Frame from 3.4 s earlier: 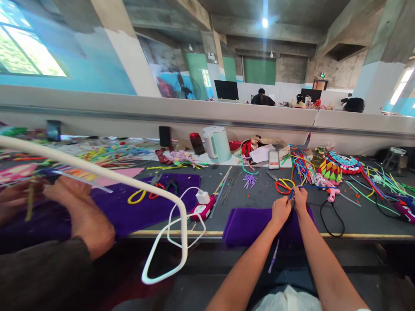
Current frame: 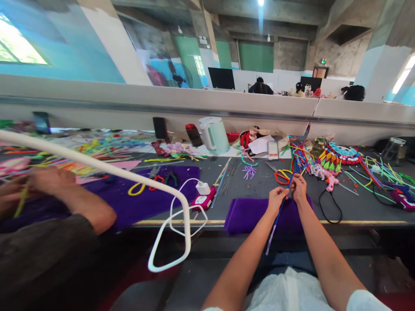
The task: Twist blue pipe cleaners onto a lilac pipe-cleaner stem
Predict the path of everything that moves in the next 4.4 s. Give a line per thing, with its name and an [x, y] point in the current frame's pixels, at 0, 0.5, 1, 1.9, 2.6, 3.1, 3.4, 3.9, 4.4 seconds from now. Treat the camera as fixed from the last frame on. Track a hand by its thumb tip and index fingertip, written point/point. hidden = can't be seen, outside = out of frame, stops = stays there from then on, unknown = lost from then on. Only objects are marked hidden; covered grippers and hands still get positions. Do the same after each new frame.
blue and lilac pipe-cleaner stem: [281, 209] [280, 210] [288, 208] [302, 194] [280, 181] [286, 181] [286, 181] [288, 183] [290, 184]
left hand: [290, 189]/[287, 194] [290, 190]/[287, 195] [288, 187]/[289, 192] [284, 180]/[285, 178] [282, 179]/[282, 178] [283, 180]/[282, 182] [282, 179]/[282, 182] [277, 178]/[278, 180] [278, 178]/[278, 180]
right hand: [294, 177]/[294, 176] [295, 175]/[294, 178] [295, 176]/[296, 179] [289, 177]/[289, 179] [287, 178]/[288, 177] [288, 178]/[289, 182] [287, 179]/[287, 181] [281, 183]/[280, 184] [285, 180]/[283, 185]

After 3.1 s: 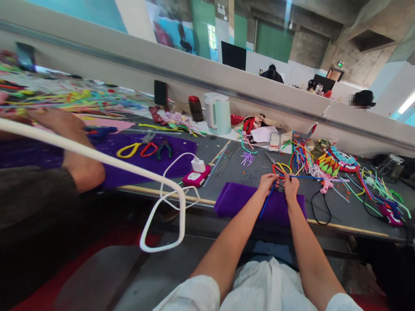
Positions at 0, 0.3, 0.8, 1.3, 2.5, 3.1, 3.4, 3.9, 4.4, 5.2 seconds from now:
blue and lilac pipe-cleaner stem: [283, 176] [283, 176] [285, 179] [287, 180] [281, 187] [279, 190] [279, 190] [278, 191] [280, 192] [282, 193]
left hand: [281, 174]/[279, 177] [279, 173]/[278, 176] [275, 171]/[275, 174] [275, 172]/[275, 174] [273, 169]/[272, 173] [277, 173]/[275, 175] [276, 172]/[273, 176] [277, 173]/[276, 176] stops
right hand: [286, 174]/[285, 178] [285, 174]/[284, 177] [278, 177]/[277, 178] [282, 175]/[279, 180] [276, 178]/[275, 180] [278, 180]/[275, 183] [276, 180]/[274, 184] [278, 182]/[274, 183] [277, 181]/[278, 184] [279, 180]/[278, 183]

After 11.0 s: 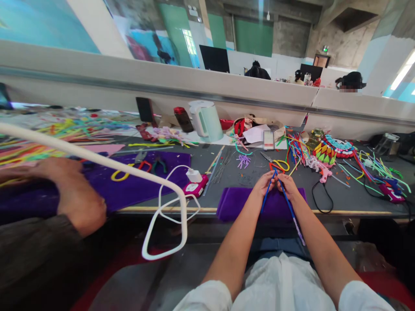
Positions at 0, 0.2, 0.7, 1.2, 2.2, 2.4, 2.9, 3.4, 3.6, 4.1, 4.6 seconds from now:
blue and lilac pipe-cleaner stem: [283, 187] [283, 188] [284, 187] [281, 190] [275, 192] stops
left hand: [277, 175]/[278, 172] [277, 173]/[278, 171] [277, 173]/[279, 172] [277, 171]/[276, 172] [274, 171]/[274, 172] [276, 171]/[277, 171] [273, 170]/[274, 170] [278, 173]/[277, 170] [278, 173]/[278, 170] [276, 173]/[277, 169] [261, 168]/[264, 169]

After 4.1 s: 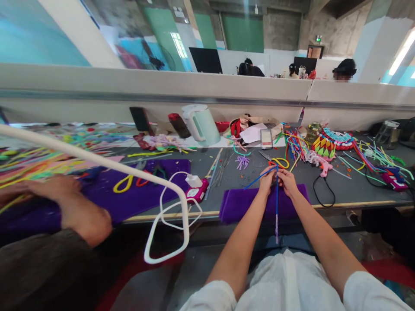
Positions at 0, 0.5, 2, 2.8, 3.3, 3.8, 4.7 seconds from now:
blue and lilac pipe-cleaner stem: [277, 189] [278, 188] [277, 186] [282, 180] [286, 179] [283, 187] [282, 186]
thin wire: hidden hidden hidden hidden [256, 159] [268, 167] [262, 169]
left hand: [276, 171]/[276, 167] [261, 167]/[263, 168] [264, 167]/[260, 165] [254, 160]/[253, 157] [257, 160]/[254, 154] [270, 168]/[268, 162] [262, 167]/[265, 166]
right hand: [278, 173]/[278, 172] [281, 172]/[281, 172] [275, 165]/[276, 168] [274, 168]/[279, 168] [283, 162]/[281, 160] [283, 163]/[282, 165] [286, 162]/[280, 164]

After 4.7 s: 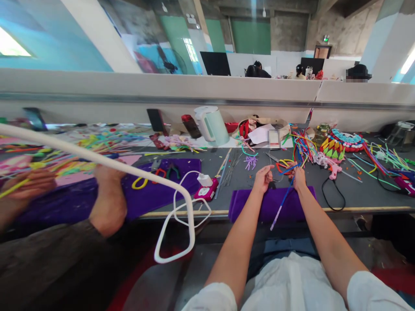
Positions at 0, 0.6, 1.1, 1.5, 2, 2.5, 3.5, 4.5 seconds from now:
thin wire: [270, 169] [271, 167] [270, 165] [270, 165] [270, 165] [270, 166] [270, 164] [266, 162]
right hand: [294, 163]/[288, 165] [293, 165]/[293, 163] [290, 166]/[288, 164] [289, 167]/[287, 164] [289, 167]/[287, 165] [290, 166]/[290, 163] [293, 165]/[290, 163] [282, 171]/[282, 167]

